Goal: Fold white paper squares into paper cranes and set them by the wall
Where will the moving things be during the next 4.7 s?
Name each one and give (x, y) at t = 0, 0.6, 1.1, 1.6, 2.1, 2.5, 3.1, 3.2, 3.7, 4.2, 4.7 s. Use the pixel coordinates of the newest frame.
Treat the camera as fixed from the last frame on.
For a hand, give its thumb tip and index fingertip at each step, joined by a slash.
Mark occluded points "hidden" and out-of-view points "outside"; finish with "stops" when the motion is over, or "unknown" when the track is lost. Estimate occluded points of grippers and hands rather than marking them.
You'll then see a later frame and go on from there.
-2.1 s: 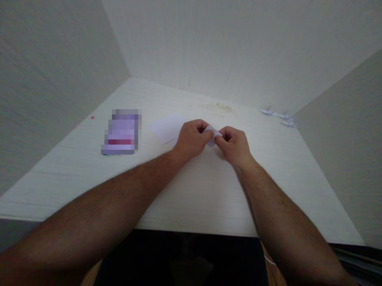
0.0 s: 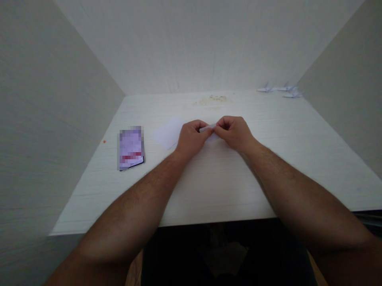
left hand: (213, 130)/(210, 133) (214, 130)/(209, 136) (208, 124)/(207, 129) (215, 130)/(210, 135) (211, 131)/(209, 134) (210, 132)/(208, 136) (211, 131)/(208, 135) (211, 132)/(208, 136) (208, 130)/(208, 132) (208, 128)/(207, 132) (212, 130)/(206, 135)
right hand: (214, 129)/(217, 133) (216, 129)/(218, 133) (218, 125)/(221, 128) (216, 128)/(218, 131) (217, 128)/(219, 131) (217, 130)/(215, 133) (215, 129)/(216, 133) (215, 130)/(217, 134) (218, 127)/(220, 131) (218, 130)/(216, 130) (216, 126)/(216, 122)

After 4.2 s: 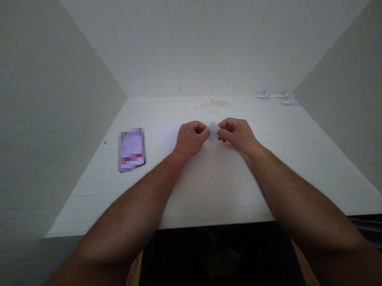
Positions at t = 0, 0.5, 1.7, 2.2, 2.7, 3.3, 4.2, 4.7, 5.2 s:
folded white paper square: (214, 131) (212, 132) (205, 128) (205, 128) (206, 127) (208, 129) (211, 132) (213, 129) (213, 127)
right hand: (218, 133)/(216, 133) (217, 130)/(216, 126) (215, 130)/(212, 125) (215, 131)/(212, 125) (213, 129)/(214, 124) (213, 137)/(211, 130) (215, 135)/(220, 134) (217, 128)/(221, 129) (218, 125)/(222, 126)

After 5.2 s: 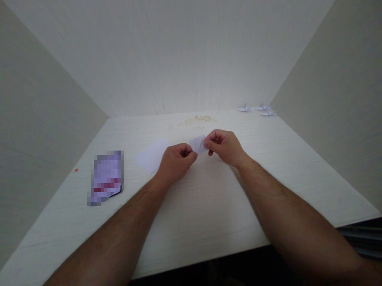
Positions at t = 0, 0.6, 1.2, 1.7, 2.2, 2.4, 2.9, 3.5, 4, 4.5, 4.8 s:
folded white paper square: (198, 145) (198, 145) (195, 150) (197, 154) (196, 155) (196, 156) (197, 156) (196, 151) (196, 152) (196, 154) (198, 156)
right hand: (202, 143)/(206, 144) (203, 142)/(205, 144) (200, 148)/(202, 149) (198, 150)/(199, 152) (200, 151)/(200, 153) (200, 152)/(200, 154) (200, 151)/(200, 153) (195, 150)/(202, 152) (197, 149)/(202, 152) (199, 152)/(201, 150) (201, 152)/(202, 154)

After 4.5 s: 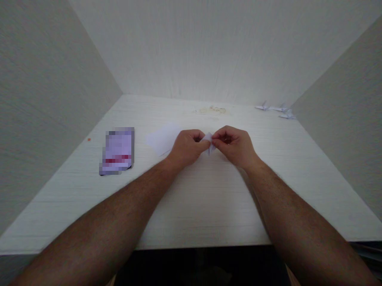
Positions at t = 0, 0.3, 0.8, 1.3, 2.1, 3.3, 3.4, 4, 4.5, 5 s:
folded white paper square: (208, 143) (209, 146) (209, 147) (209, 148) (209, 142) (209, 137) (209, 137) (209, 137) (208, 133) (202, 129)
left hand: (209, 142)/(206, 146) (209, 145)/(206, 149) (209, 146)/(206, 150) (209, 146)/(206, 150) (210, 141)/(208, 145) (207, 138)/(205, 141) (207, 139)/(205, 141) (207, 137)/(205, 141) (205, 134)/(204, 139) (200, 130)/(199, 135)
right hand: (212, 141)/(214, 140) (213, 142)/(214, 144) (214, 142)/(213, 145) (214, 142)/(213, 145) (211, 139)/(216, 144) (208, 143)/(211, 145) (208, 143)/(211, 145) (208, 146)/(210, 147) (209, 146)/(212, 148) (208, 148)/(208, 146)

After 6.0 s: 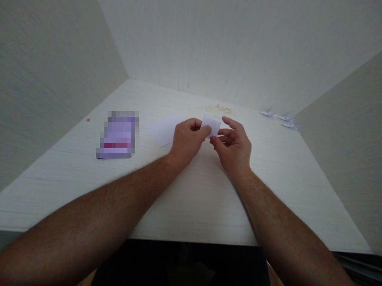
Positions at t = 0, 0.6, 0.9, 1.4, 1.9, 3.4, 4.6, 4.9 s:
folded white paper square: (211, 127) (210, 130) (210, 130) (210, 130) (212, 130) (213, 140) (208, 137) (211, 137)
left hand: (211, 129)/(208, 133) (213, 128)/(209, 135) (213, 128)/(209, 136) (215, 129)/(208, 136) (216, 131)/(210, 137) (217, 136)/(216, 138) (209, 127)/(205, 130) (214, 131)/(209, 133)
right hand: (212, 137)/(221, 119) (213, 139)/(213, 127) (213, 139)/(212, 128) (216, 137)/(214, 128) (212, 136)/(216, 131) (216, 140)/(217, 144) (213, 143)/(217, 148) (216, 142)/(220, 147)

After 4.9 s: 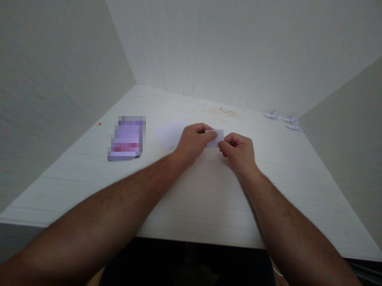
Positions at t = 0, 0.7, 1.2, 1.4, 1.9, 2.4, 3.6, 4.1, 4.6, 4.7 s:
folded white paper square: (214, 138) (211, 133) (212, 139) (213, 141) (216, 139) (210, 130) (217, 140) stops
left hand: (218, 132)/(213, 134) (213, 127)/(208, 130) (219, 137)/(215, 138) (205, 123)/(201, 126) (221, 137)/(217, 139) (212, 128)/(207, 132) (219, 137)/(218, 136) stops
right hand: (219, 143)/(223, 148) (222, 139)/(224, 142) (220, 142)/(223, 147) (221, 144)/(223, 149) (220, 140)/(222, 144) (224, 139)/(224, 143) (221, 139)/(221, 137) (223, 139)/(222, 136) (224, 140)/(221, 134) (222, 139)/(220, 134)

